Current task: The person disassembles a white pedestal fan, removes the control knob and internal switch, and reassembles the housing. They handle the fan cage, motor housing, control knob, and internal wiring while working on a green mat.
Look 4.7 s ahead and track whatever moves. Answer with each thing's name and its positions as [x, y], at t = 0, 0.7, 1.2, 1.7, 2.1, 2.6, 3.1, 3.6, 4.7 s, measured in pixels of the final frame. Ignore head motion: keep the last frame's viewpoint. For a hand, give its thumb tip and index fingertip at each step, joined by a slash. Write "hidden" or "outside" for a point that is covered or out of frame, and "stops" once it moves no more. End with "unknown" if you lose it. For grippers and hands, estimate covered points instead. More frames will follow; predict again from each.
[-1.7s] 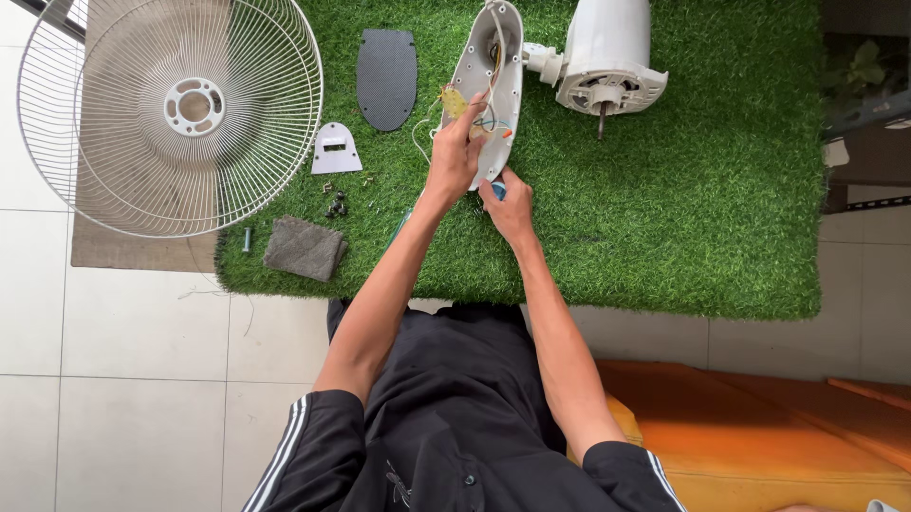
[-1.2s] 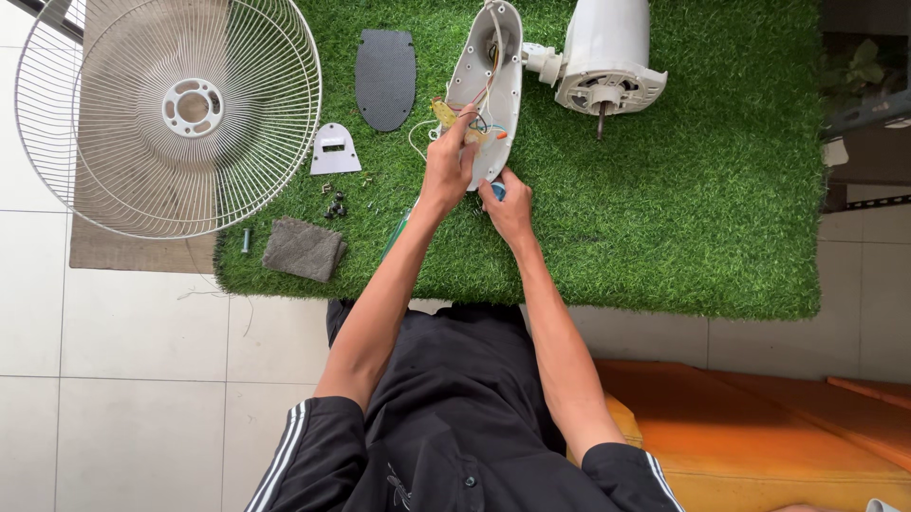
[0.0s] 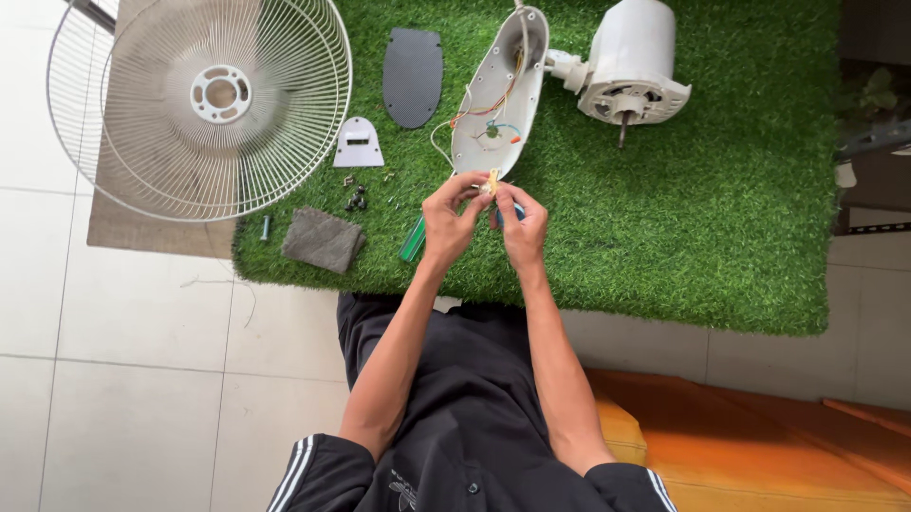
white fan base housing: [501, 91] [501, 91] [501, 91] [501, 91] [513, 83] [497, 64] [472, 75] [471, 83] [447, 88]
blue control knob: [515, 212] [514, 216] [525, 211] [611, 212] [571, 179] [553, 144] [492, 125] [483, 121] [457, 125]
yellowish plastic switch bracket: [491, 182] [488, 189] [497, 192] [574, 197] stops
small white plastic lever: [481, 189] [481, 196] [485, 197] [528, 209] stops
small circuit board with wires: [492, 131] [492, 131] [492, 131] [492, 131] [477, 124] [446, 99] [420, 89] [423, 93] hidden
left hand: [487, 195]/[485, 179] [479, 202]/[481, 189] [486, 198]/[487, 186] [523, 213]/[520, 188] [517, 167]/[480, 106] [509, 152]/[465, 79] [456, 120]/[417, 90] [443, 131]/[419, 102] [407, 139]/[432, 127]
right hand: [498, 191]/[490, 183] [491, 205]/[489, 196] [505, 199]/[499, 186] [606, 194]/[616, 191] [567, 180]/[574, 166] [559, 141]/[561, 124] [491, 122]/[494, 106] [487, 128]/[487, 113] [456, 138]/[467, 123]

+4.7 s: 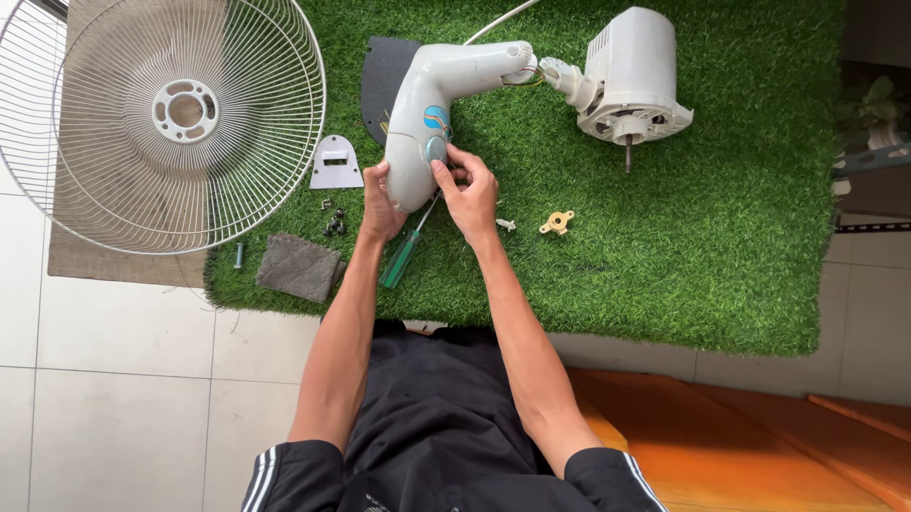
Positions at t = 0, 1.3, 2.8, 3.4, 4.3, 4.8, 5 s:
white fan base housing: [424, 114] [497, 103] [479, 119] [487, 111] [493, 104] [503, 117] [504, 115]
blue control knob: [436, 149] [467, 154] [478, 174] stops
small circuit board with wires: hidden [472, 126] [573, 103] [561, 131] [558, 143] stops
left hand: [383, 164]/[410, 147] [468, 156]/[417, 125] [577, 129]/[569, 98] [512, 147]/[551, 114] [530, 138]/[551, 101] [463, 144]/[453, 133] [460, 149]/[474, 143]
right hand: [435, 165]/[447, 147] [498, 157]/[486, 146] [487, 173]/[502, 154] [487, 171]/[488, 157] [489, 175]/[486, 173] [491, 169]/[488, 169] [492, 167]/[489, 171]

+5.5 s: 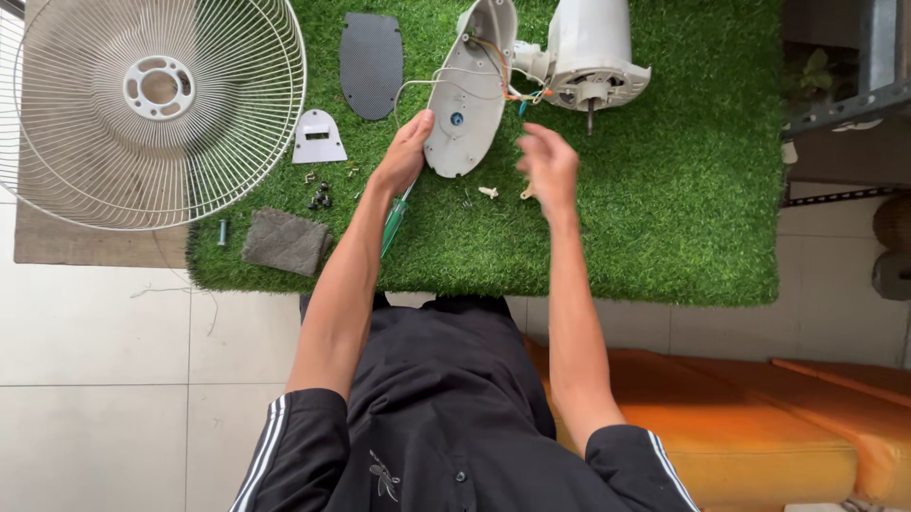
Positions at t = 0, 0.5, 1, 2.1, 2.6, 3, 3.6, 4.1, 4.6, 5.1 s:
white fan base housing: [471, 88] [485, 101] [489, 103] [487, 100] [489, 97] stops
left hand: [429, 115]/[450, 115] [449, 127]/[460, 117] stops
right hand: [526, 144]/[529, 130] [526, 197]/[548, 177] [528, 195]/[545, 179] [487, 132]/[489, 121] [495, 134]/[493, 134] [484, 128]/[482, 127] [483, 128]/[485, 127] [473, 134]/[481, 124] [472, 130]/[481, 120] [465, 134]/[483, 118]

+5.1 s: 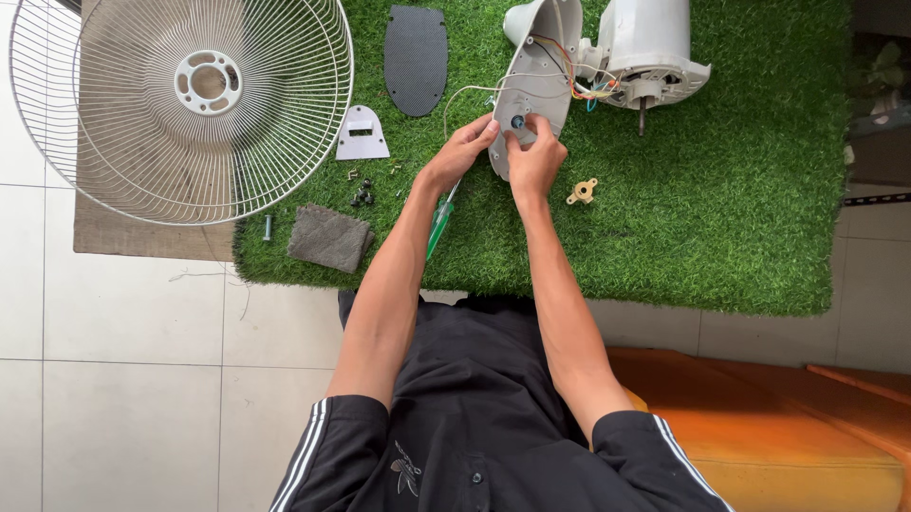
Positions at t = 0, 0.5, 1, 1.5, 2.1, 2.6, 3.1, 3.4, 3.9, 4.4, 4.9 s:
yellowish plastic switch bracket: [582, 191] [586, 192] [591, 173] [536, 131] [528, 130] [546, 135] [534, 129] [523, 129] [530, 127] [543, 128] [536, 125]
right hand: [508, 131]/[527, 115] [575, 180]/[606, 177] [573, 174]/[609, 158] [517, 138]/[540, 121] [516, 137]/[533, 119] [545, 136]/[556, 106] [533, 133]/[550, 111] [530, 124]/[533, 120] [534, 127]/[541, 114] [525, 133]/[546, 122] [522, 133]/[542, 128]

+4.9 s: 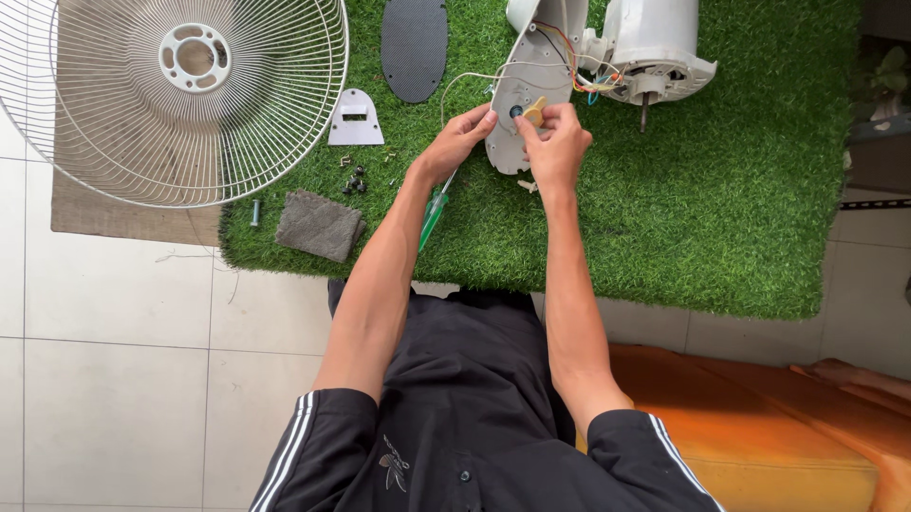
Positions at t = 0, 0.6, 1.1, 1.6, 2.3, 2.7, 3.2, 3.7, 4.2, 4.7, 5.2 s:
yellowish plastic switch bracket: [534, 112] [528, 113] [589, 165] [583, 175] stops
small white plastic lever: [527, 185] [527, 185] [527, 185] [527, 183] [519, 123] [520, 121] [518, 125] [517, 126] [516, 126] [514, 129] [520, 122]
right hand: [520, 119]/[540, 116] [513, 118]/[528, 117] [579, 174]/[592, 148] [524, 190]/[530, 175] [517, 122]/[529, 115] [514, 126]/[528, 118] [520, 126]/[533, 121] [522, 122]/[529, 129] [526, 122]/[527, 132] [522, 122]/[525, 132] [519, 128]/[528, 119]

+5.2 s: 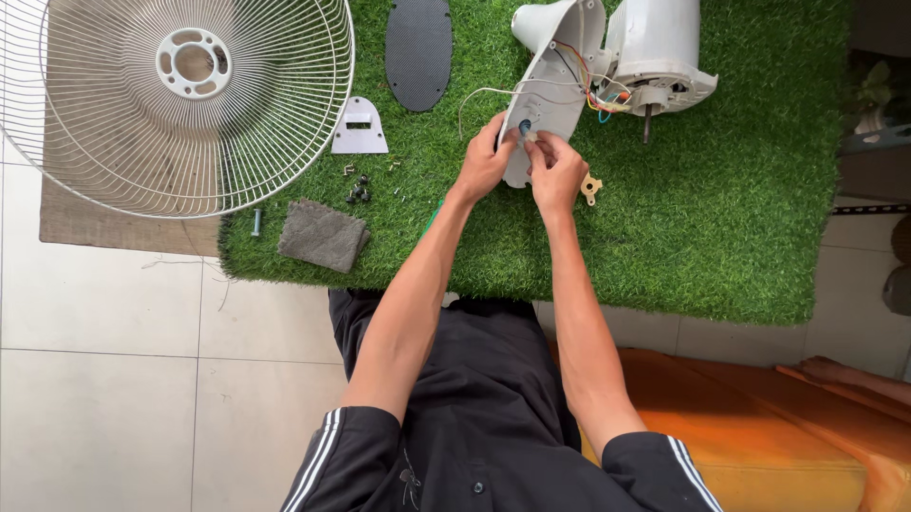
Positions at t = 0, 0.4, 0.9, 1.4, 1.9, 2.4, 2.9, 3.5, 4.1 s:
yellowish plastic switch bracket: [591, 188] [591, 188] [593, 190] [567, 154] [534, 142] [556, 150] [544, 143] [559, 153] [526, 159]
right hand: [529, 142]/[537, 133] [528, 142]/[535, 134] [580, 191]/[596, 181] [552, 163]/[563, 130] [514, 148]/[536, 133] [558, 153]/[558, 137] [524, 145]/[549, 129] [543, 157]/[563, 136] [522, 148]/[529, 137]

